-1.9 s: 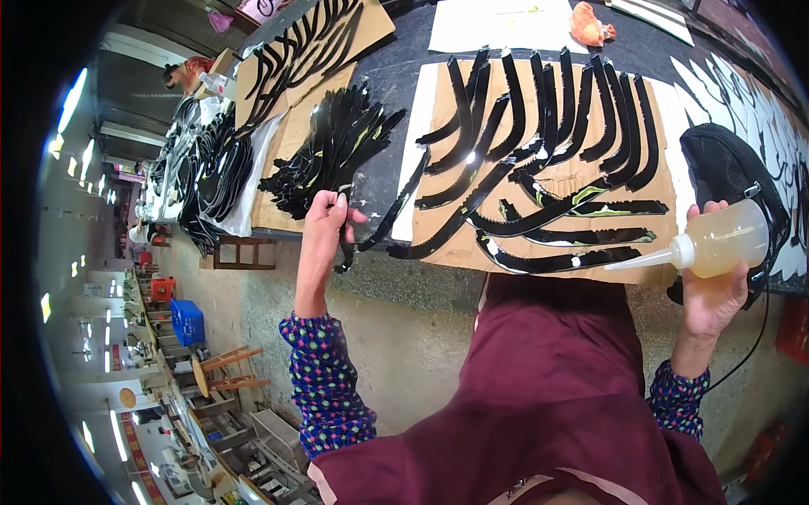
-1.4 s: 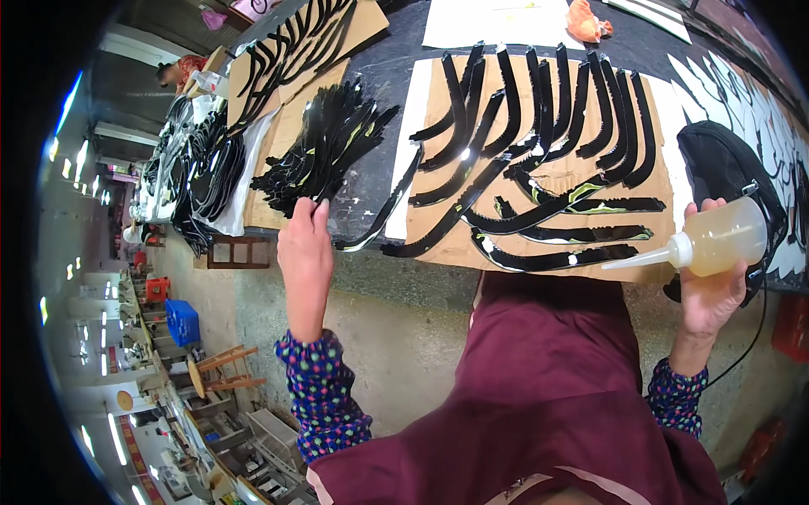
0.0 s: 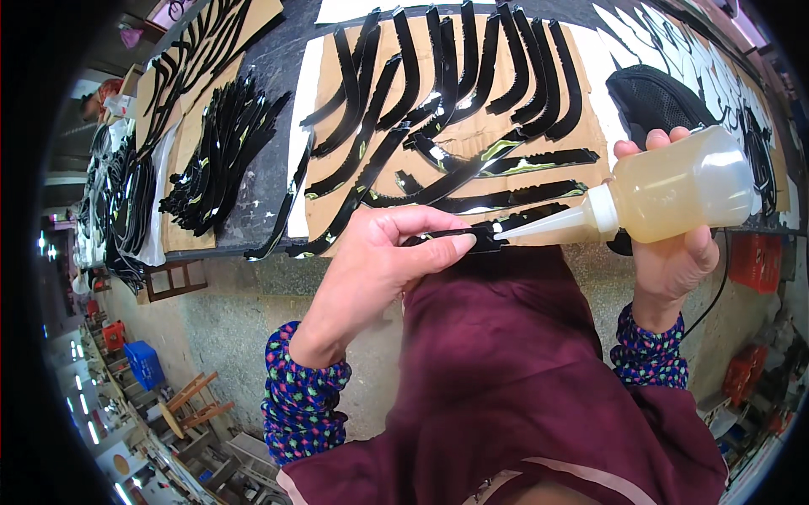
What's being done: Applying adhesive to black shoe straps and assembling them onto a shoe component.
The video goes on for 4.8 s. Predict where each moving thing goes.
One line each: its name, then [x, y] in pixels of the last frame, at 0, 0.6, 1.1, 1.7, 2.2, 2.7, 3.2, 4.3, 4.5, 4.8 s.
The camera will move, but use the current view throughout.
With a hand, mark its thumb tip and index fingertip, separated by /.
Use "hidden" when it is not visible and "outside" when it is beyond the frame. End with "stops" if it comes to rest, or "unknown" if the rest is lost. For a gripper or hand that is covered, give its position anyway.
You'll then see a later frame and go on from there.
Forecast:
left hand: [466, 247]/[467, 231] [468, 242]/[470, 227] [466, 236]/[468, 224] [475, 240]/[479, 227] [476, 241]/[479, 228] [474, 233]/[479, 225] [471, 230]/[473, 221] [463, 226]/[467, 219] [469, 236]/[471, 227] [473, 239]/[475, 230]

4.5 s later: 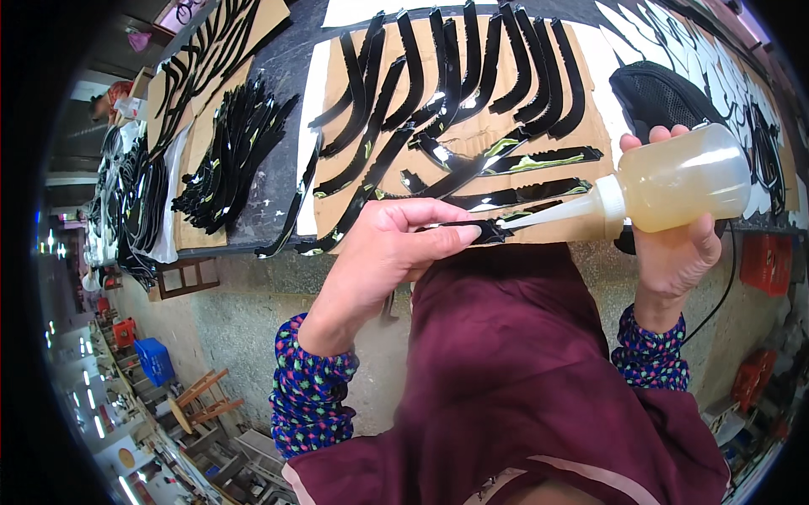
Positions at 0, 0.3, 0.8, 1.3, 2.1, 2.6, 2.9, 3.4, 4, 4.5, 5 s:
glue squeeze bottle: [675, 179] [671, 181] [666, 197] [697, 203] [696, 216] [703, 181] [668, 96] outside outside stops
curved black strap: [298, 201] [298, 201] [298, 201] [298, 201] [298, 201] [298, 201] [298, 201] [277, 184] [272, 191] [270, 206] [272, 218]
curved black strap: [449, 225] [450, 227] [351, 299] [389, 158] [442, 151] [431, 171] stops
left hand: [470, 233]/[473, 224] [474, 236]/[476, 226] [378, 212]/[390, 205] [354, 189]/[347, 164] [430, 178]/[413, 139] [423, 249]/[431, 236] [334, 241]/[325, 228] [286, 222]/[278, 216] [291, 228]/[287, 224] [291, 238]/[292, 241] [367, 262]/[367, 246]
right hand: [706, 217]/[670, 124] [700, 218]/[664, 125] [690, 229]/[666, 150] [720, 233]/[695, 167] [717, 244]/[699, 184] [738, 198]/[705, 150] [708, 98]/[670, 73] outside [612, 3]/outside [631, 201]/[625, 213] [634, 204]/[611, 197]

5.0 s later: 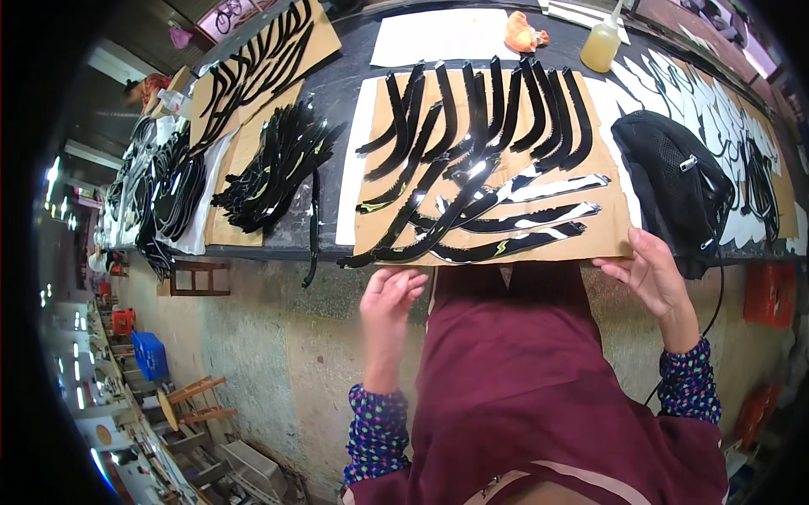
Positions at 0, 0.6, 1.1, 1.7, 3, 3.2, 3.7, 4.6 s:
cardboard sheet with black straps: [487, 170] [486, 172] [479, 174] [472, 171] outside outside outside outside
left hand: [395, 276]/[396, 263] [398, 262]/[384, 255] [382, 269]/[366, 259] [367, 275]/[346, 257] outside outside outside outside
right hand: [628, 232]/[610, 229] [615, 237]/[607, 211] [615, 158]/[595, 158] [598, 142]/[586, 137] outside outside outside outside

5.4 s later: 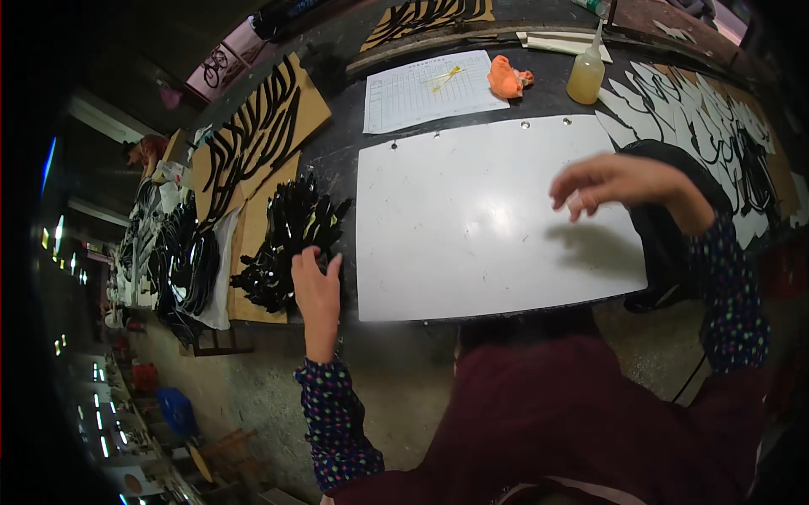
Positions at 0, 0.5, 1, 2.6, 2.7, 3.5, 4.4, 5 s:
black zippered bag: [676, 221] [676, 221] [676, 221] [670, 208] [676, 208] [661, 210] [671, 206] [682, 216]
left hand: [334, 254]/[319, 248] [311, 242]/[310, 238] [310, 213]/[317, 194] [687, 309]/[696, 297] [691, 307]/[700, 294] [688, 305]/[688, 306] [608, 273]/[630, 259] [640, 265]/[638, 219]
right hand: [574, 202]/[554, 194] [575, 295]/[552, 276] [432, 308]/[425, 286] [717, 271]/[719, 285] [722, 267]/[724, 282] [714, 235]/[719, 254] [693, 240]/[711, 232] [706, 266]/[721, 259]

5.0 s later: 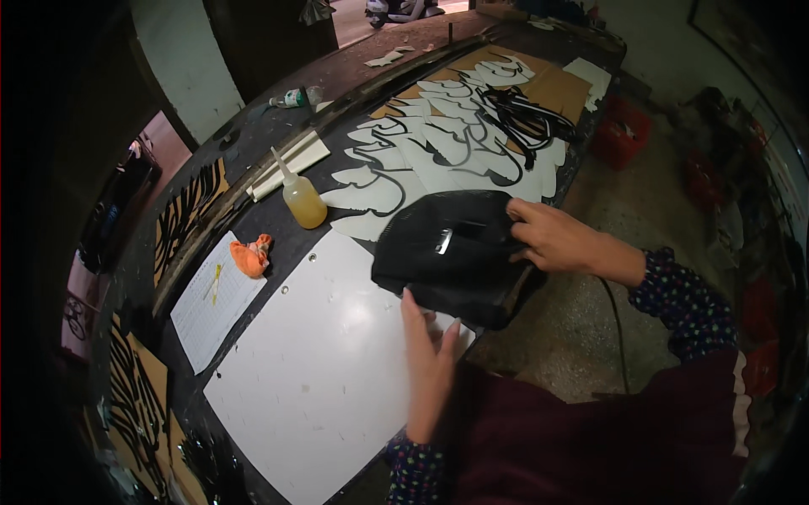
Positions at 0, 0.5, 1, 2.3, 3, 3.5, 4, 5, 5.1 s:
black zippered bag: [455, 252] [475, 238] stops
bunch of black straps: [527, 120] [521, 115] [517, 120] [233, 170] [281, 360] [227, 379] [253, 384] [264, 393] [265, 394]
black and white shoe panel: hidden hidden hidden [438, 178] [415, 244] [408, 256] [436, 290] stops
few loose black straps: hidden hidden hidden hidden [505, 148] [505, 148] [505, 148] [480, 157] [479, 157]
left hand: [454, 324]/[421, 290] [410, 341]/[402, 314] [337, 402]/[331, 394] [350, 390]/[326, 372] [250, 391]/[244, 359] [190, 385]/[188, 362] [214, 406]/[227, 401] [270, 440]/[257, 426] [271, 438]/[258, 425]
right hand: [518, 260]/[527, 241] [521, 115]/[527, 105] [532, 128]/[533, 112] [247, 144]/[222, 146] [372, 340]/[313, 292] [411, 318]/[403, 304] [482, 121]/[480, 116] [478, 140]/[482, 140] [481, 140]/[484, 141]

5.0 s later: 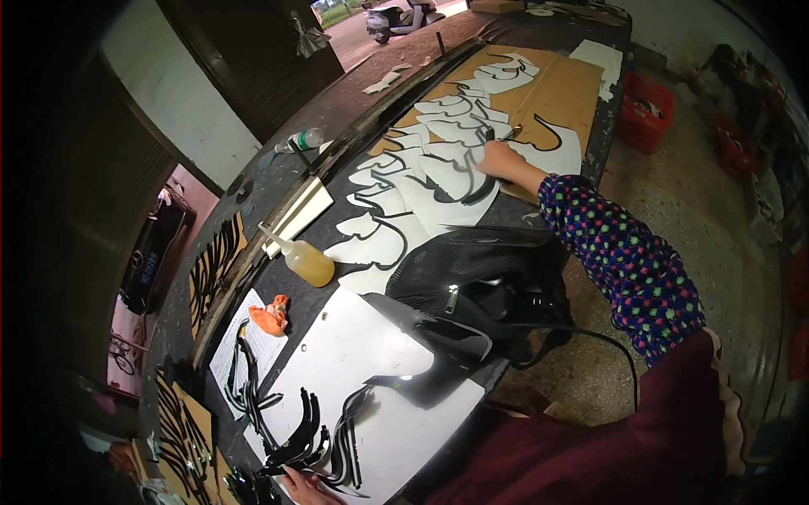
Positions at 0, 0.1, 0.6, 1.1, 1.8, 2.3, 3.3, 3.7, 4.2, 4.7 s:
bunch of black straps: [293, 439] [293, 441] [290, 441] [290, 445] [292, 452] [287, 462] [273, 471] stops
black and white shoe panel: [442, 351] [442, 351] [442, 351] [442, 351] [442, 351] [442, 351] [442, 351] [440, 344] [420, 371] [431, 407]
black and white shoe panel: [554, 149] [554, 149] [549, 153] [551, 174] [553, 186] [348, 299] [311, 407] stops
few loose black straps: [484, 183] [485, 183] [523, 119] [518, 138] [523, 158] [314, 229] [269, 396] stops
black strap with grey stripe: hidden hidden hidden hidden hidden hidden [348, 444] [364, 427] [342, 441] [329, 489]
left hand: [298, 479]/[289, 466] [299, 478]/[289, 465] [309, 482]/[288, 466] [312, 483]/[289, 467] [292, 466]/[301, 471] [292, 466]/[297, 466] [298, 485]/[256, 473] [316, 463]/[285, 448] [327, 463]/[326, 447] [355, 475]/[349, 454]
right hand: [483, 162]/[488, 160] [486, 161]/[491, 160] [522, 131]/[527, 136] [534, 171]/[545, 157] [527, 176]/[538, 172] [303, 297]/[263, 234] [373, 428]/[351, 411] [401, 376]/[388, 369] [386, 352]/[372, 331] [372, 362]/[367, 350]

